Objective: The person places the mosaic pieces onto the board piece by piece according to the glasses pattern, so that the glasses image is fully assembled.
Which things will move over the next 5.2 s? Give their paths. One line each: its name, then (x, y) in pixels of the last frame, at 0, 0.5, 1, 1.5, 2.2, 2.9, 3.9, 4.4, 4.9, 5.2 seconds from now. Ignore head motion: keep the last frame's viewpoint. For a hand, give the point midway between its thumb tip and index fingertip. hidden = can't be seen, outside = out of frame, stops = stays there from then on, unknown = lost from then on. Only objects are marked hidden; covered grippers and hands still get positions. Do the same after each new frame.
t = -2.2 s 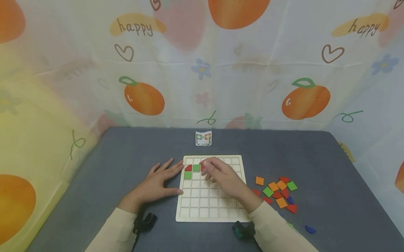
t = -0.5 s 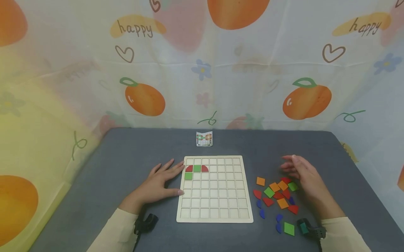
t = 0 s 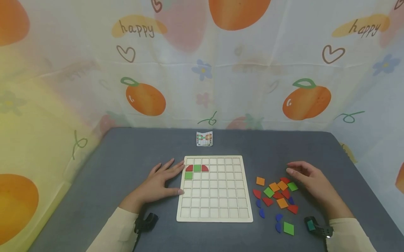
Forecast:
green square tile: (292, 186) (292, 186) (291, 185) (292, 186) (287, 175) (277, 169) (247, 177) (229, 176) (212, 178) (208, 176)
right hand: (282, 167) (284, 178) (288, 186) (287, 187) (282, 174) (273, 169) (244, 178) (227, 177) (208, 178) (204, 175)

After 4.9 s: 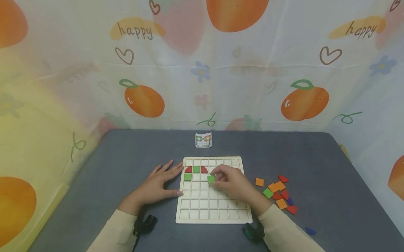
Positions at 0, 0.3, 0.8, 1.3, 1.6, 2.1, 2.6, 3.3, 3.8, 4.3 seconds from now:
right hand: (207, 179) (203, 177) (200, 176) (200, 176) (201, 175) (210, 169) (233, 158) (267, 156) (280, 157) (275, 174)

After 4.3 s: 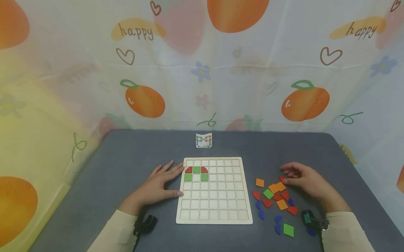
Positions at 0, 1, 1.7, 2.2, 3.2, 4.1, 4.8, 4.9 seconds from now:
red quarter-circle tile: (283, 179) (284, 168) (267, 169) (249, 169) (209, 183) (190, 186) stops
right hand: (276, 174) (274, 169) (259, 168) (244, 170) (207, 184) (187, 186) stops

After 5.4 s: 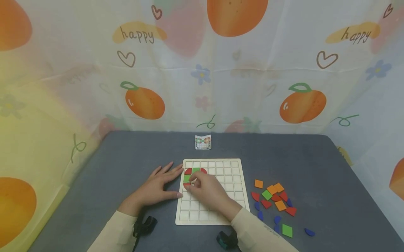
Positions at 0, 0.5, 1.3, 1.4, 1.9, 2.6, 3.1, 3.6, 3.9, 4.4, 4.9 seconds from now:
green square tile: (267, 195) (267, 195) (267, 195) (267, 195) (267, 195) (267, 195) (267, 195) (266, 192) (266, 190) (269, 182) (270, 172)
right hand: (184, 183) (190, 178) (222, 166) (226, 165) (244, 166) (268, 163) (260, 182) (260, 191) (259, 190) (260, 180) (263, 172)

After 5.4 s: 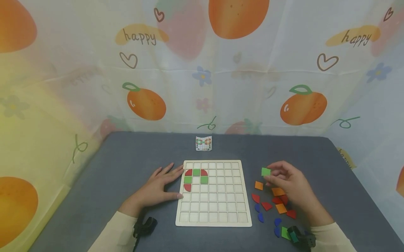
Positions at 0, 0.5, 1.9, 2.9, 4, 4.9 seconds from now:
green square tile: (266, 172) (257, 175) (209, 189) (195, 187) stops
right hand: (262, 172) (253, 175) (206, 189) (193, 187) (197, 181) (242, 170)

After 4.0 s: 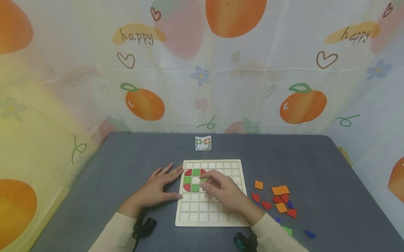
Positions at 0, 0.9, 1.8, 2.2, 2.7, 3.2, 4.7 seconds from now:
red quarter-circle tile: (256, 198) (256, 198) (256, 198) (256, 196) (257, 193) (253, 188) (219, 190)
right hand: (197, 181) (242, 170) (248, 191) (250, 196) (249, 195) (248, 187) (215, 188)

